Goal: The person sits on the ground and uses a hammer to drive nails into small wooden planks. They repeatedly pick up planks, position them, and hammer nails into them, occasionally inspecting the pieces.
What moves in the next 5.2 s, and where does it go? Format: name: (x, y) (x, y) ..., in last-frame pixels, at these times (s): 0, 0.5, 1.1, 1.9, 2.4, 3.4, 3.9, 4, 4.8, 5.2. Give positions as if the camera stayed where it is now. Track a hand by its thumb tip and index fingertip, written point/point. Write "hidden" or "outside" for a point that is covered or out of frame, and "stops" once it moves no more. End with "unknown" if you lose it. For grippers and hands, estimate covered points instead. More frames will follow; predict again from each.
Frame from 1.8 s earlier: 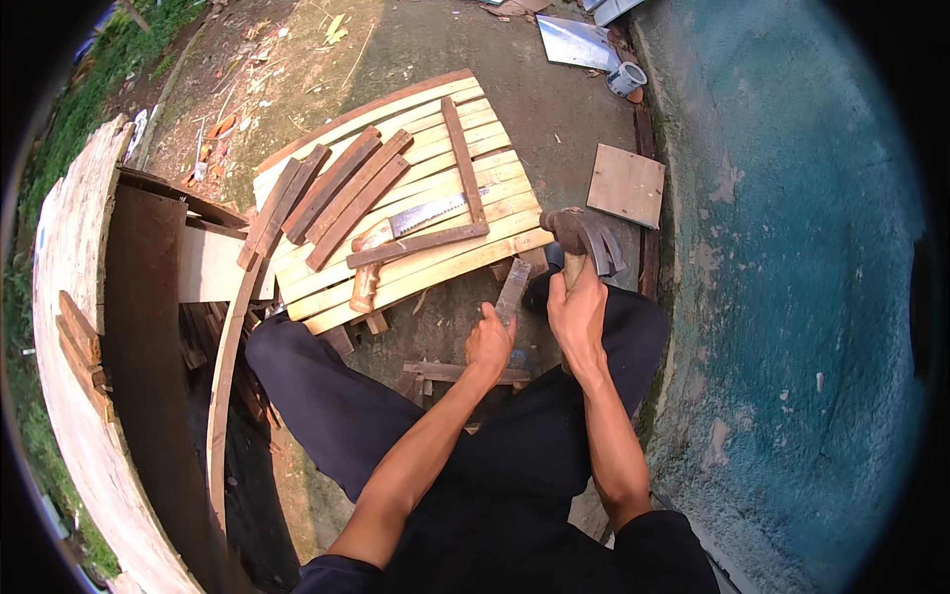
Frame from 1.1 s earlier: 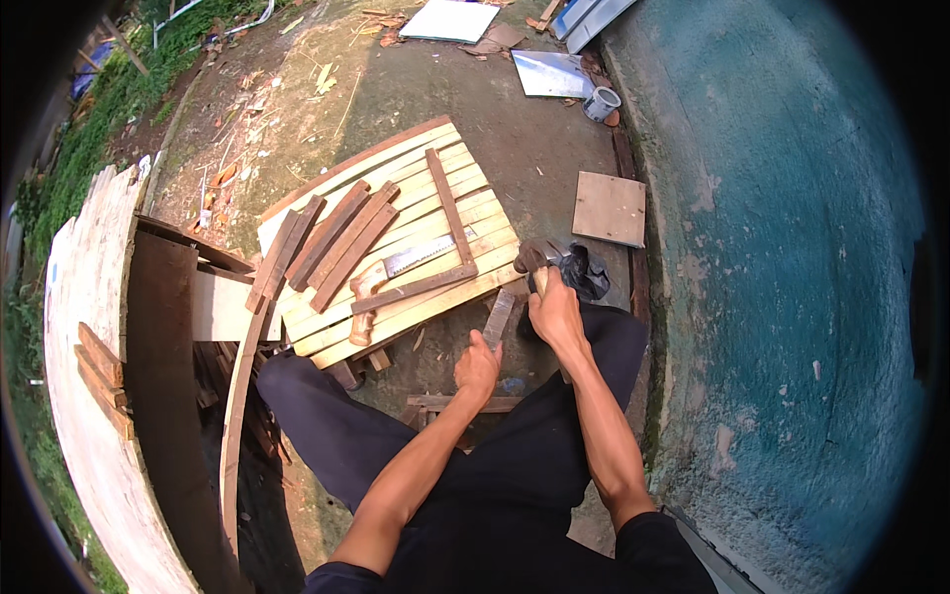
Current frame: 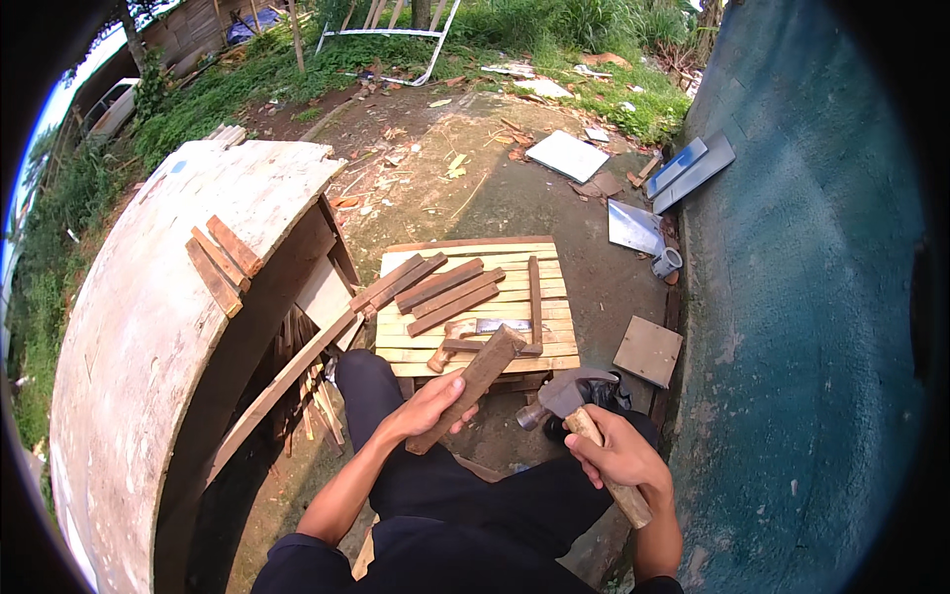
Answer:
claw hammer with wooden handle: (589, 434) (551, 492) (557, 495) (577, 492) (601, 416) (608, 383) (592, 399) (592, 401) (582, 430) (586, 442)
short brown wooden stick: (466, 389) (481, 389) (472, 402) (478, 414) (464, 396) (472, 408) (466, 413) (467, 413) (473, 449) (474, 459)
left hand: (462, 378)/(486, 388) (469, 407)/(483, 375) (459, 422)/(480, 379) (467, 431)/(478, 405) (463, 391)/(484, 380) (477, 391)/(492, 408) (467, 394)/(485, 418) (469, 395)/(487, 419) (487, 464)/(502, 444) (487, 476)/(499, 458)
right hand: (567, 438)/(574, 438) (525, 511)/(548, 497) (535, 512)/(560, 497) (557, 504)/(585, 497) (586, 432)/(598, 417) (588, 386)/(608, 381) (574, 401)/(594, 398) (574, 406)/(595, 402) (584, 445)/(595, 438) (581, 455)/(600, 445)

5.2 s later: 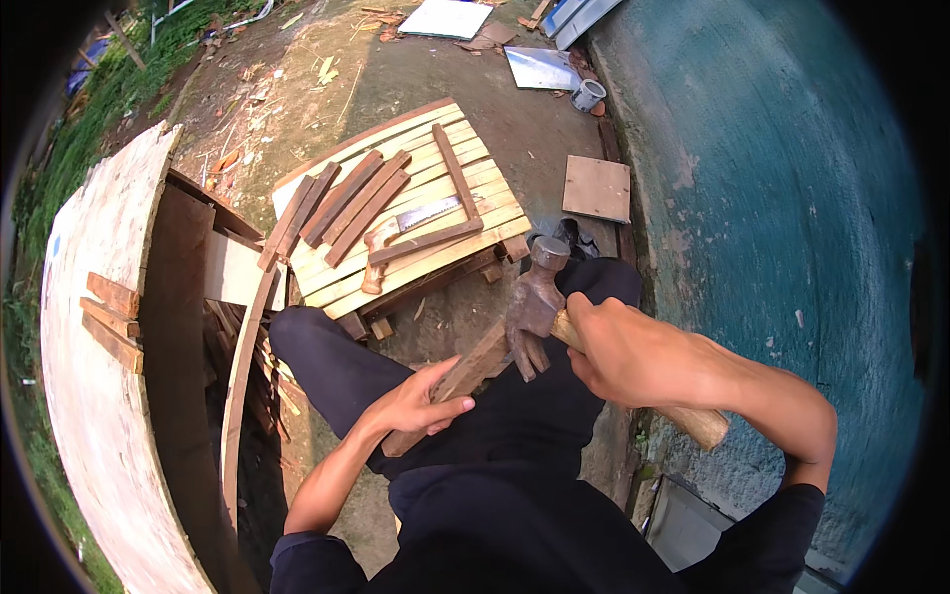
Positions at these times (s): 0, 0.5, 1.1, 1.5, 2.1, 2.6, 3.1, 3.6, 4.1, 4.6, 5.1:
claw hammer with wooden handle: (579, 336) (557, 280) (537, 250) (527, 231) (489, 203) (513, 218) (545, 250) (546, 239) (555, 244) (565, 248) (565, 251)
short brown wooden stick: (453, 386) (447, 323) (444, 280) (439, 270) (416, 270) (427, 278) (451, 270) (452, 274) (460, 276) stops
left hand: (475, 403)/(480, 372) (460, 339)/(451, 309) (464, 291)/(455, 267) (458, 275)/(448, 257) (435, 271)/(422, 252) (452, 277)/(441, 258) (472, 279)/(469, 260) (473, 281)/(468, 264) (479, 284)/(483, 252) (482, 284)/(487, 256) (482, 285)/(484, 261)
right hand: (577, 354)/(597, 334) (573, 300)/(579, 301) (561, 251)/(558, 248) (553, 233)/(552, 233) (519, 203)/(521, 203) (542, 213)/(544, 215) (571, 248)/(574, 251) (572, 238)/(572, 241) (585, 237)/(585, 240) (590, 240)/(586, 241) (584, 250)/(583, 243)

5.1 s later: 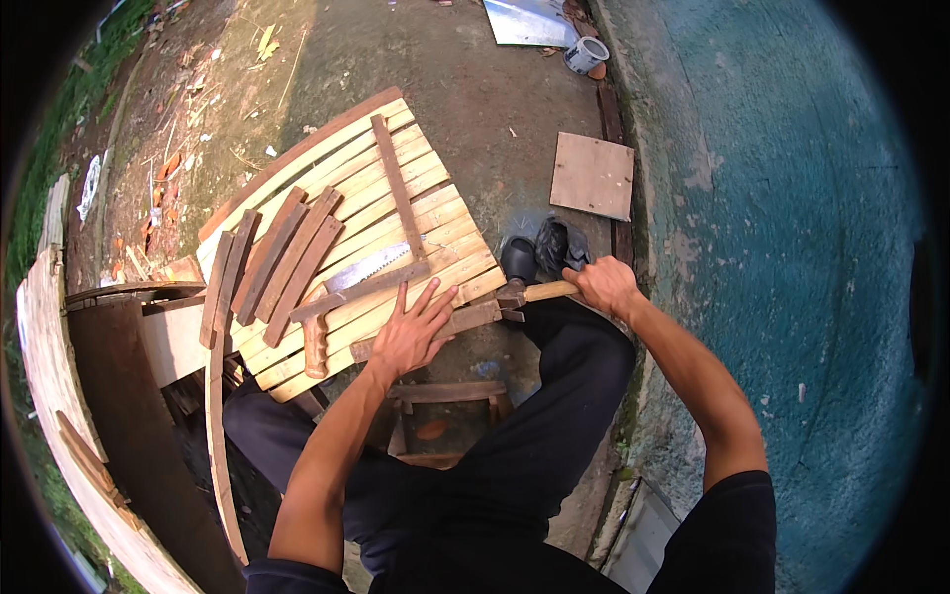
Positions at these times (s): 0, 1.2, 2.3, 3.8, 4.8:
claw hammer with wooden handle: (549, 290) (525, 278) (519, 262) (533, 239) (517, 267)
short brown wooden stick: (429, 328) (447, 316) (400, 333) (392, 330) (385, 346)
left hand: (447, 339)/(449, 307) (467, 328)/(467, 293) (410, 339)/(406, 317) (403, 343)/(383, 323) (400, 361)/(382, 327)
right hand: (573, 290)/(572, 279) (534, 281)/(534, 271) (487, 282)/(500, 269) (511, 252)/(519, 252) (492, 260)/(501, 258)

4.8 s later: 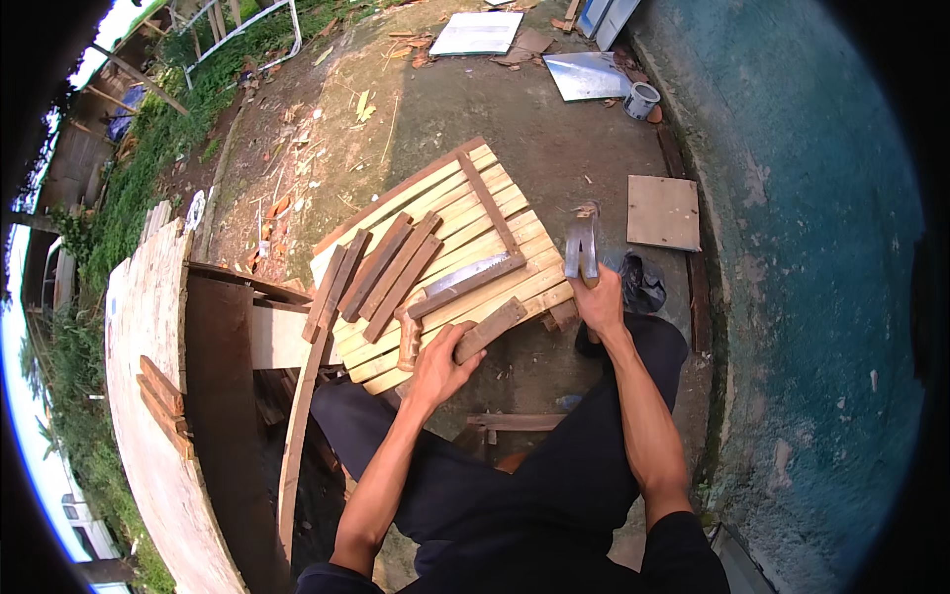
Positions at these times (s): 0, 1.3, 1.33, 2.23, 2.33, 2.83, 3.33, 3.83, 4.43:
claw hammer with wooden handle: (588, 275) (569, 319) (571, 320) (543, 335) (551, 330) (540, 331) (536, 352) (571, 315) (623, 335)
short brown wooden stick: (472, 342) (472, 400) (474, 402) (500, 402) (501, 401) (503, 401) (513, 399) (485, 413) (537, 388)
left hand: (484, 355)/(471, 325) (482, 360)/(487, 375) (484, 363)/(490, 378) (500, 360)/(503, 371) (500, 361)/(504, 373) (503, 362)/(504, 373) (512, 360)/(512, 371) (482, 366)/(496, 379) (551, 351)/(554, 365)
right hand: (565, 268)/(574, 270) (548, 308)/(557, 306) (550, 315)/(560, 313) (527, 351)/(535, 340) (535, 347)/(541, 340) (523, 346)/(525, 338) (522, 361)/(526, 350) (558, 323)/(558, 318) (610, 333)/(613, 331)

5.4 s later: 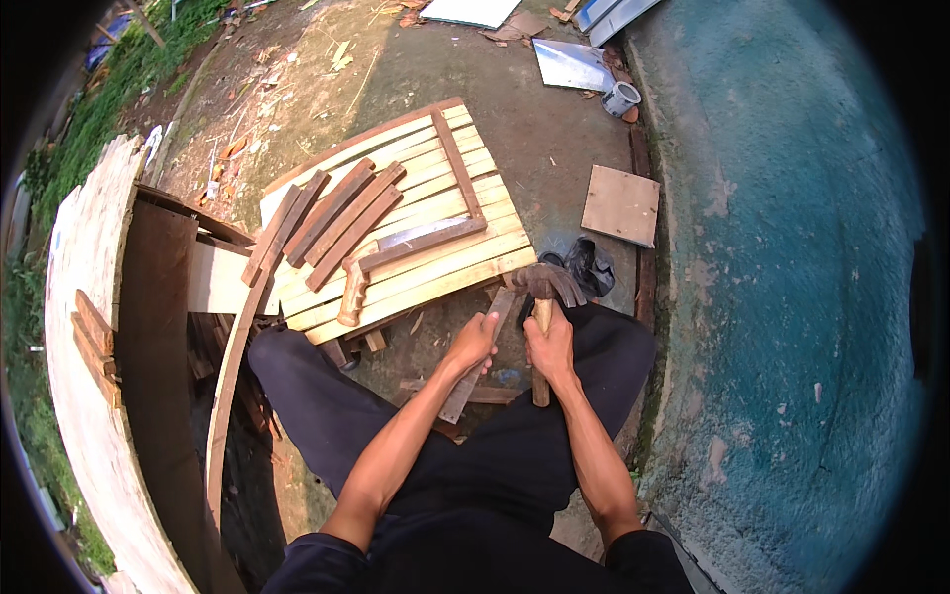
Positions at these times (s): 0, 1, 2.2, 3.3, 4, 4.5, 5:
claw hammer with wooden handle: (543, 318) (539, 279) (496, 240) (496, 258) stops
short brown wooden stick: (478, 353) (422, 310) (300, 279) (336, 242) (367, 245) (377, 222) (394, 204)
L-shaped wooden frame piece: (478, 223) (478, 223) (404, 256) (428, 274) (459, 272) stops
left hand: (496, 314)/(494, 328) (447, 310)/(425, 304) (330, 284)/(309, 255) (345, 256)/(335, 210) (415, 196)/(415, 195) (413, 215)/(406, 194) (437, 226)/(420, 193)
right hand: (529, 320)/(533, 311) (525, 279)/(534, 270) (471, 212)/(494, 202) (416, 253)/(425, 218) (438, 239)/(465, 184) (430, 240)/(457, 182) (430, 238)/(457, 181)

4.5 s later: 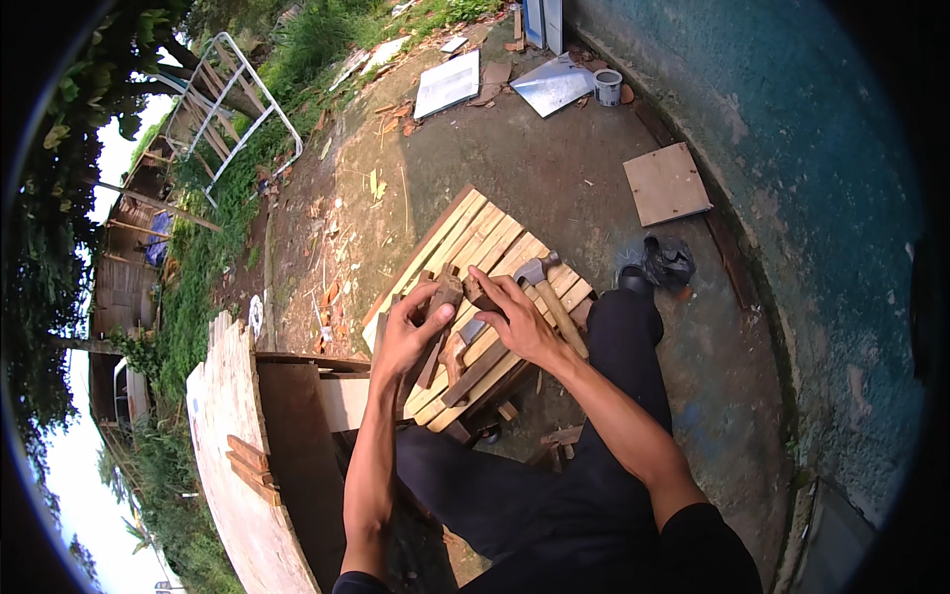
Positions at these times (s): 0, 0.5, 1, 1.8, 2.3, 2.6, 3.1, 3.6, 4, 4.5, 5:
claw hammer with wooden handle: (552, 303) (552, 303) (552, 303) (553, 297) (546, 306) (556, 296) (577, 278) (583, 272) (580, 273) (579, 274) (568, 269)
short brown wooden stick: (430, 324) (431, 308) (431, 307) (421, 337) (432, 340) (447, 326) (465, 307) (470, 300) (470, 293) (474, 282) (474, 265)
L-shaped wooden frame piece: (505, 339) (507, 338) (508, 338) (518, 332) (516, 333) (536, 320) (557, 296) stops
left hand: (450, 308)/(445, 293) (466, 310)/(450, 290) (463, 306)/(444, 290) (474, 308)/(454, 283) (486, 307)/(462, 285) (506, 298)/(485, 271) (534, 269)/(503, 243) (530, 271)/(505, 248) (523, 275)/(499, 250) (518, 275)/(494, 250) (513, 268)/(487, 239)
right hand: (480, 318)/(473, 268) (479, 317)/(470, 268) (477, 315)/(468, 265) (546, 309)/(553, 281) (520, 321)/(518, 289) (527, 311)/(527, 281) (538, 286)/(548, 265) (546, 287)/(549, 261) (542, 292)/(547, 264) (539, 292)/(547, 264) (533, 288)/(546, 255)

